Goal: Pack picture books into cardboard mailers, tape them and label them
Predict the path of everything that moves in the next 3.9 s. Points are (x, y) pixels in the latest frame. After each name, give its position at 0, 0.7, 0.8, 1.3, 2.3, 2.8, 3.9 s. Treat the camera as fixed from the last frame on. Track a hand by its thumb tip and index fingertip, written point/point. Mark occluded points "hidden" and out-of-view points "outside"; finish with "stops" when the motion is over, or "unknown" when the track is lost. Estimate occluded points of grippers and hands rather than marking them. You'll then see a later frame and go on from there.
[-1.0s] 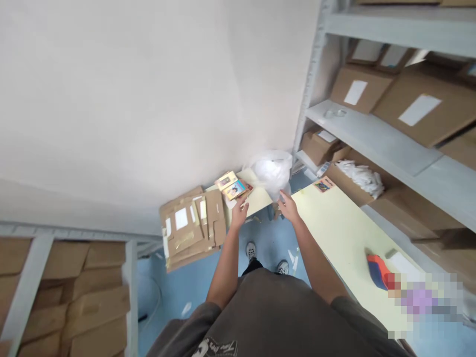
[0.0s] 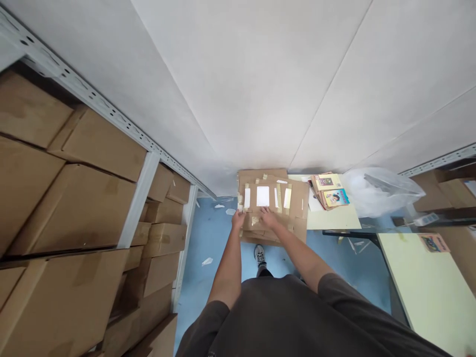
small brown cardboard mailer box: (260, 203) (251, 210) (255, 211) (294, 198) outside outside outside
right hand: (262, 219)/(259, 211) (271, 212)/(269, 204) (271, 212)/(269, 204) (314, 212)/(311, 204) outside outside outside

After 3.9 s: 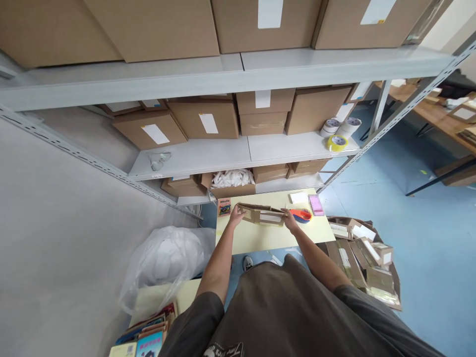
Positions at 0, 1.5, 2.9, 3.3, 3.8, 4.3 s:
orange and blue tape dispenser: (300, 215) (300, 215) (300, 215) (296, 214) (293, 214) (273, 217)
left hand: (248, 212)/(243, 202) (251, 216)/(252, 212) (254, 210)/(249, 206) (253, 211)/(246, 208) (254, 212)/(247, 209) (257, 213)/(251, 208)
right hand: (280, 217)/(278, 210) (276, 215)/(280, 211) (285, 213)/(286, 204) (308, 213)/(306, 205) (297, 217)/(298, 215) (276, 219)/(277, 213)

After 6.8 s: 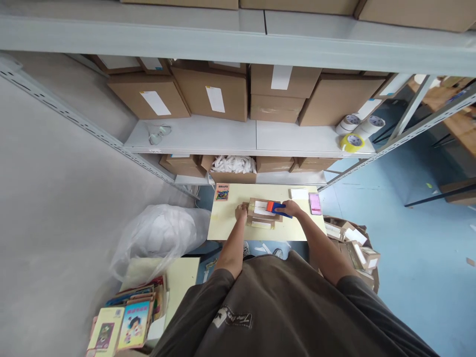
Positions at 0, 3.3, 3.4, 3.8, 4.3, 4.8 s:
small brown cardboard mailer box: (262, 212) (267, 204) (267, 202) (268, 203) (266, 201) (267, 197)
orange and blue tape dispenser: (277, 208) (301, 216) stops
left hand: (247, 203)/(247, 204) (252, 216)/(251, 205) (247, 211)/(245, 201) (259, 204)/(257, 199) (259, 212)/(258, 210) (261, 207)/(263, 207)

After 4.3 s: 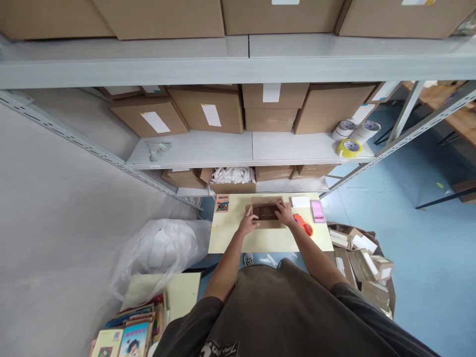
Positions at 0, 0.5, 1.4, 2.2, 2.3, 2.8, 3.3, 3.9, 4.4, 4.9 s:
small brown cardboard mailer box: (266, 211) (268, 206) (279, 202) stops
white foam wrapping sheet: hidden hidden hidden hidden hidden hidden (183, 257) (166, 266) (173, 273) (226, 245)
large translucent plastic bag of wrapping sheets: (162, 251) (162, 251) (162, 251) (162, 251) (162, 251) (167, 241) (159, 250) stops
left hand: (259, 223)/(258, 221) (261, 217)/(264, 217) (225, 232)/(221, 225) (167, 271)/(163, 267) (173, 264)/(169, 259) (176, 251)/(174, 248) (170, 262)/(172, 254) (173, 274)/(170, 269) (155, 272)/(160, 268) (202, 240)/(202, 243)
right hand: (275, 213)/(274, 203) (279, 209)/(276, 196) (261, 207)/(256, 198) (172, 254)/(168, 244) (172, 250)/(167, 240) (157, 234)/(154, 222) (173, 255)/(169, 249) (166, 266)/(167, 257) (167, 264)/(169, 261) (226, 248)/(226, 241)

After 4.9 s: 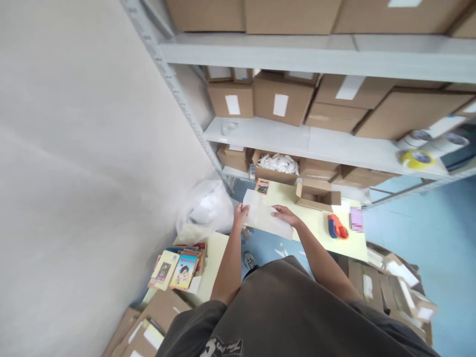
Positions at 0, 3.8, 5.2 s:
small orange picture book: (262, 186) (261, 186) (275, 208)
white foam wrapping sheet: (268, 215) (289, 213) (295, 219)
left hand: (249, 205)/(247, 208) (258, 191)/(258, 190) (271, 217)/(271, 215)
right hand: (271, 215)/(269, 211) (265, 189)/(266, 188) (271, 211)/(271, 211)

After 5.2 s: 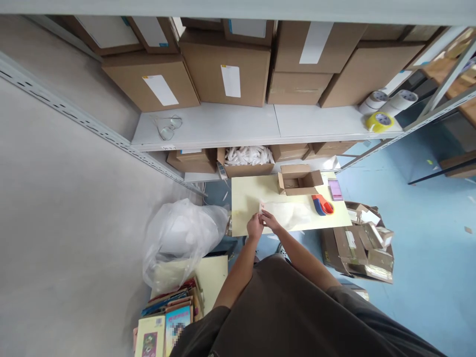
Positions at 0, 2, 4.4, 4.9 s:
small orange picture book: (263, 209) (275, 206) (283, 203) (303, 180)
white foam wrapping sheet: (286, 214) (284, 209) (284, 207) (306, 182)
left hand: (261, 219)/(260, 216) (272, 214)/(270, 209) (278, 205)/(274, 201) (301, 187)/(297, 187)
right hand: (260, 215)/(259, 212) (278, 213)/(276, 210) (292, 208)/(289, 204) (311, 178)/(307, 173)

